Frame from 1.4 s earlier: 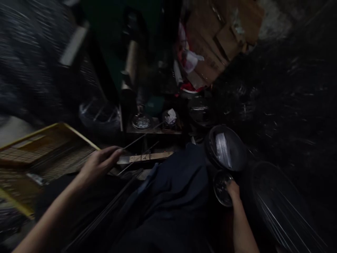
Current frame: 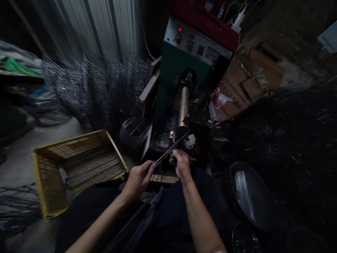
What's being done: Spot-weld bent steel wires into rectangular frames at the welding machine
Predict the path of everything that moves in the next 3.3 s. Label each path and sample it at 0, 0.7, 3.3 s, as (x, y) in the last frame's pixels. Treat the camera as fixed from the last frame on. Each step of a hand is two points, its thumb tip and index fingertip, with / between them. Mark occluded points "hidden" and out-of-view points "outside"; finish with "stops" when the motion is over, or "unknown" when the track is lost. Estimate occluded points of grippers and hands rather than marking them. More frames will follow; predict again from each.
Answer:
left hand: (156, 165)/(156, 170) (157, 163)/(158, 167) (53, 242)/(55, 246)
right hand: (173, 150)/(174, 154) (175, 147)/(175, 151) (161, 204)/(160, 205)

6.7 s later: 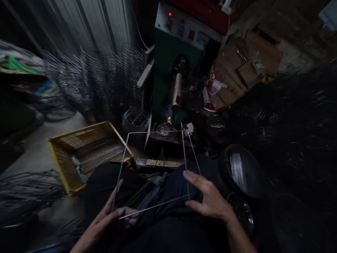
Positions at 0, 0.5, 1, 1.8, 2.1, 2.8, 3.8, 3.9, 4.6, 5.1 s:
rectangular wire frame: (158, 169) (155, 166) (160, 167) (163, 169) (161, 169) (163, 169) (165, 167) (166, 166) (168, 164) (168, 162)
short straight steel wire: (185, 162) (184, 159) (192, 156) (185, 161) (183, 161) (179, 162) (168, 165) (170, 165) (174, 163) (173, 162)
left hand: (129, 209)/(119, 185) (119, 211)/(111, 188) (124, 209)/(116, 187) (133, 206)/(125, 185) (130, 206)/(123, 185) (130, 205)/(124, 185) (132, 207)/(126, 184) (133, 207)/(126, 184) (135, 204)/(126, 182) (135, 200)/(133, 180)
right hand: (188, 203)/(185, 174) (188, 200)/(183, 173) (191, 195)/(188, 169) (188, 198)/(183, 173) (186, 198)/(181, 174) (178, 201)/(173, 176) (172, 210)/(167, 182) (174, 210)/(168, 181) (179, 205)/(171, 179) (178, 203)/(171, 176)

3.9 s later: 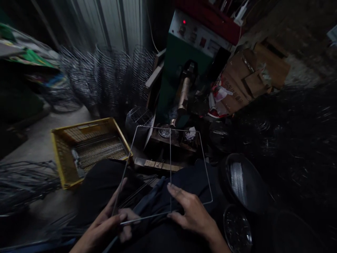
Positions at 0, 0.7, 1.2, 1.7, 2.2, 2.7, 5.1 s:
rectangular wire frame: (166, 169) (169, 168) (169, 166) (172, 126) (170, 111) (169, 110) hidden
short straight steel wire: (171, 169) (175, 168) (175, 166) (176, 126) (175, 111) (172, 109) hidden
left hand: (129, 210)/(124, 184) (132, 208)/(124, 182) (132, 203)/(131, 181) (145, 148)/(150, 136) (147, 126)/(148, 114) (147, 124)/(146, 113) unknown
right hand: (171, 218)/(167, 186) (176, 214)/(170, 184) (175, 211)/(171, 181) (175, 153)/(177, 135) (178, 132)/(177, 119) (178, 128)/(177, 120) (238, 202)/(238, 209)

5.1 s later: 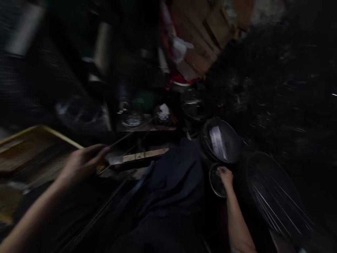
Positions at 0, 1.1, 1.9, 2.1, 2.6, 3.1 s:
rectangular wire frame: hidden (120, 136) (102, 126) (103, 123) (103, 120) (104, 120)
small metal piece: hidden (132, 139) (111, 127) (112, 124) (114, 118) (112, 117)
right hand: (215, 162)/(215, 167) (133, 136)/(137, 139) (109, 126)/(116, 129) (110, 124)/(118, 128) (112, 118)/(120, 122) (112, 116)/(118, 120)

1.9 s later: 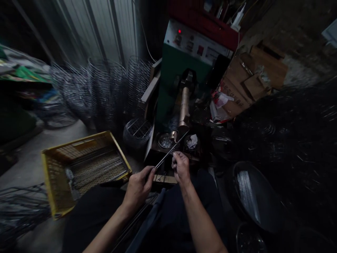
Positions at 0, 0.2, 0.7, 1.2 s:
small metal piece: (173, 153) (175, 151) (177, 147) (176, 146)
left hand: (156, 170)/(157, 172) (158, 168)/(159, 170) (160, 163)/(162, 165) (162, 161)/(163, 164)
right hand: (174, 153)/(174, 156) (175, 151)/(176, 155) (177, 147)/(178, 150) (177, 146)/(177, 148)

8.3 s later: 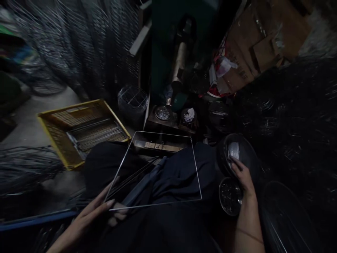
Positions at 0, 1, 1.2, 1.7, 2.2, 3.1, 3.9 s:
rectangular wire frame: (158, 169) (154, 158) (154, 157) (152, 156) (152, 155) (162, 155) (165, 149)
short straight steel wire: hidden (190, 150) (188, 151) (188, 150) (186, 149) (159, 151) (170, 148)
left hand: (114, 199)/(113, 182) (119, 194)/(112, 169) (118, 193)/(111, 170) (118, 192)/(111, 169) (116, 190)/(110, 168) (125, 185)/(118, 166) (128, 185)/(120, 165)
right hand: (231, 163)/(230, 157) (187, 181)/(186, 159) (187, 182)/(185, 160) (187, 182)/(184, 160) (184, 182)/(182, 161) (162, 192)/(158, 166) (168, 189)/(166, 163)

